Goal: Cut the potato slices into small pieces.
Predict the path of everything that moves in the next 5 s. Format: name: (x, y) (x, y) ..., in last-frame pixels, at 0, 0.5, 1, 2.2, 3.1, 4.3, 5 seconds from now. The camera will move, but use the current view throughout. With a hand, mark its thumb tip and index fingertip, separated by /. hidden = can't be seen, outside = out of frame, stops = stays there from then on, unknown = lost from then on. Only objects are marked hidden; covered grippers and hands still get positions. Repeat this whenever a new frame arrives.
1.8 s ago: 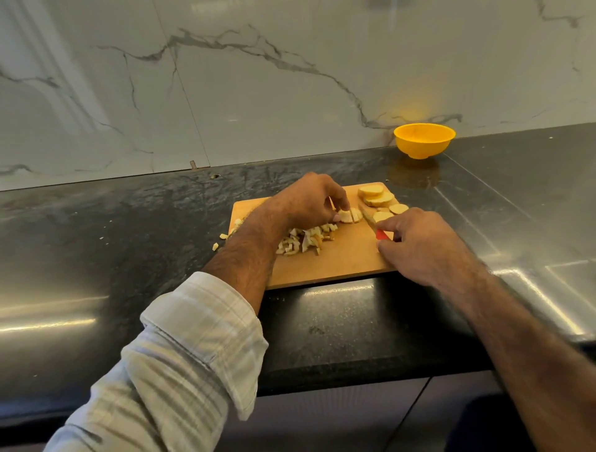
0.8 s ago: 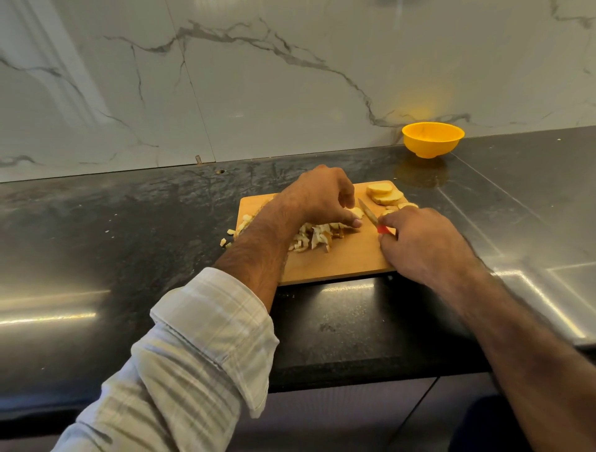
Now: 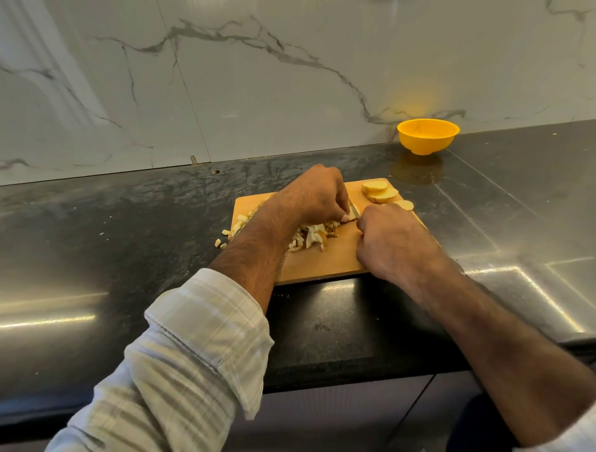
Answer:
small knife with red handle: (359, 220) (361, 236) (364, 222) (348, 233) (375, 220) (367, 219) (424, 232)
partly cut potato slice: (351, 212) (351, 212) (347, 213) (346, 212) (328, 212) hidden hidden
left hand: (345, 214)/(347, 209) (344, 214)/(343, 209) (339, 208)/(341, 202) (334, 209)/(334, 209) (315, 188)/(333, 181) (343, 194)/(340, 193) (383, 210)/(382, 200)
right hand: (360, 240)/(360, 230) (360, 248)/(359, 241) (363, 225)/(361, 221) (347, 244)/(348, 225) (373, 222)/(371, 210) (365, 222)/(364, 208) (422, 230)/(421, 221)

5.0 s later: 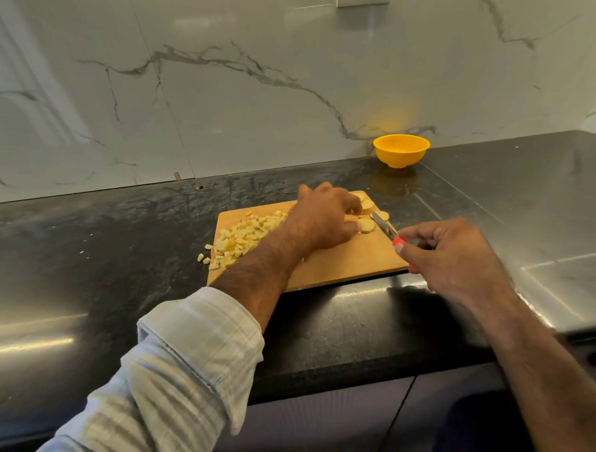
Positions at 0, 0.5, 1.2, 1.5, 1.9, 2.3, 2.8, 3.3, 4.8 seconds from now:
small knife with red handle: (397, 240) (395, 257) (359, 249) (350, 237) (352, 247) (350, 239) (345, 242) (342, 245) (364, 239)
small round potato slice: (366, 225) (353, 227) (339, 227) stops
left hand: (359, 221)/(359, 211) (355, 226)/(349, 222) (342, 224)/(341, 220) (340, 225)/(339, 224) (339, 225)/(337, 223) (335, 225)/(336, 223) (333, 228)/(334, 225) (329, 226)/(329, 225) (331, 225)/(342, 208)
right hand: (394, 239)/(394, 230) (390, 264)/(389, 243) (356, 261)/(352, 248) (348, 255)/(348, 246) (348, 257)/(349, 252) (349, 246)/(347, 237) (343, 254)/(346, 247) (339, 256)/(339, 245) (361, 246)/(355, 228)

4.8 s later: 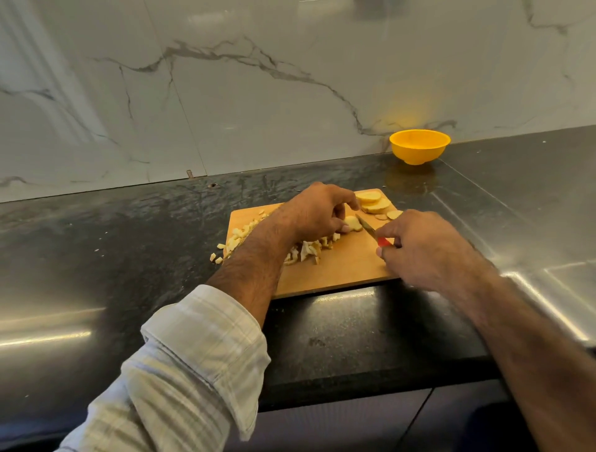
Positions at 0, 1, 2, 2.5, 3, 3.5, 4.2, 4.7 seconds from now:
small knife with red handle: (381, 240) (390, 246) (376, 240) (364, 243) (369, 240) (352, 233) (353, 240) (357, 236)
small round potato slice: (353, 223) (353, 224) (353, 225) (352, 227) (351, 226) (350, 223) (350, 224) (331, 225)
left hand: (346, 225)/(358, 208) (346, 223)/(361, 218) (351, 226)/(352, 218) (351, 226)/(350, 222) (342, 228)/(345, 218) (343, 231)/(347, 222) (340, 227)/(340, 225) (333, 205)/(326, 206)
right hand: (378, 248)/(372, 228) (384, 254)/(385, 240) (372, 247)/(373, 231) (360, 266)/(363, 255) (366, 244)/(364, 239) (352, 250)/(352, 240) (351, 247)/(351, 238) (356, 239)/(352, 223)

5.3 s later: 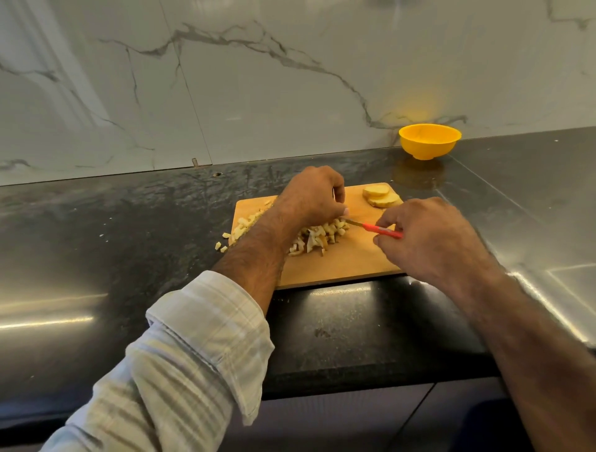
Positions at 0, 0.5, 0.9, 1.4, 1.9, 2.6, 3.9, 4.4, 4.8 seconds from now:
small knife with red handle: (367, 226) (368, 220) (407, 200) (415, 202) (413, 204) (394, 214) (385, 231) stops
large round potato slice: (376, 190) (376, 190) (376, 190) (381, 190) (376, 186) (360, 202) (360, 214) stops
left hand: (348, 206)/(340, 202) (337, 176)/(325, 182) (355, 185)/(348, 183) (370, 193)/(370, 189) (374, 177)/(366, 179) (343, 190)/(353, 188) (365, 217)/(356, 207) (362, 215)/(358, 208) (360, 216)/(361, 211)
right hand: (374, 235)/(374, 226) (371, 226)/(366, 208) (407, 205)/(409, 191) (413, 211)/(420, 202) (412, 212)/(417, 202) (399, 222)/(400, 220) (387, 242)/(383, 217) (381, 249)/(377, 228) (382, 240)/(377, 225)

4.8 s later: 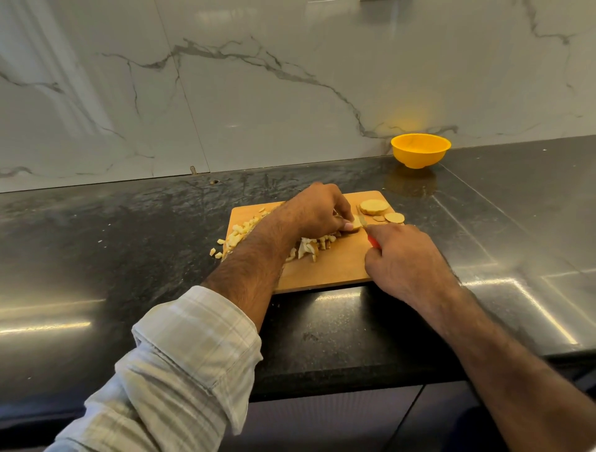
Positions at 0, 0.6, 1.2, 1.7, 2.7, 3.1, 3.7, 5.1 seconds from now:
small knife with red handle: (371, 238) (361, 240) (357, 241) (356, 243) (354, 231) (346, 242) (342, 236) (384, 235)
left hand: (350, 223)/(352, 218) (345, 224)/(351, 219) (341, 225)/(347, 220) (338, 225)/(344, 221) (331, 227)/(336, 221) (328, 224)/(334, 221) (326, 220)/(329, 218) (348, 209)/(345, 204)
right hand: (370, 247)/(366, 232) (360, 251)/(358, 241) (354, 250)/(352, 235) (354, 251)/(352, 238) (357, 239)/(354, 232) (344, 252)/(345, 244) (340, 241)/(337, 224) (381, 244)/(376, 221)

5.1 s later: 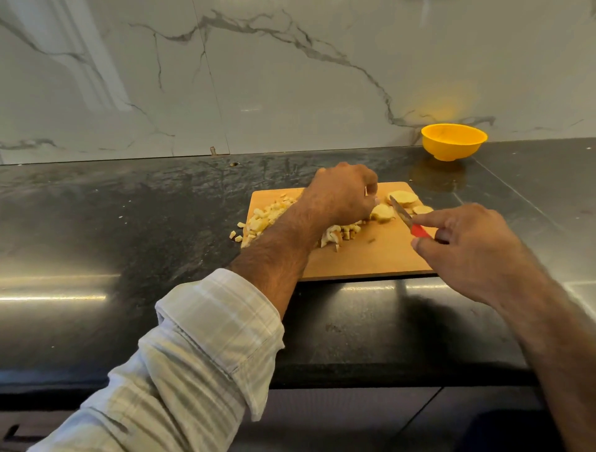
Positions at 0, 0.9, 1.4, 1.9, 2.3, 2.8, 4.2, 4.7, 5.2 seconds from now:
small knife with red handle: (415, 228) (431, 241) (409, 237) (389, 233) (390, 240) (381, 226) (380, 230) (365, 233) (376, 230)
large round potato slice: (382, 212) (379, 216) (377, 217) (379, 217) (377, 219) (380, 215) (369, 217) (369, 213) (371, 212)
left hand: (376, 198)/(372, 193) (387, 226)/(393, 217) (382, 223)/(376, 213) (378, 222)/(374, 215) (376, 220)/(375, 212) (374, 222)/(372, 216) (361, 221)/(361, 208) (362, 221)/(362, 217) (361, 220)/(360, 210)
right hand: (412, 237)/(407, 213) (430, 250)/(424, 224) (405, 246)/(402, 222) (386, 252)/(387, 242) (384, 250)/(384, 235) (372, 253)/(377, 235) (377, 235)/(377, 235) (364, 250)/(369, 236) (372, 238)/(374, 233)

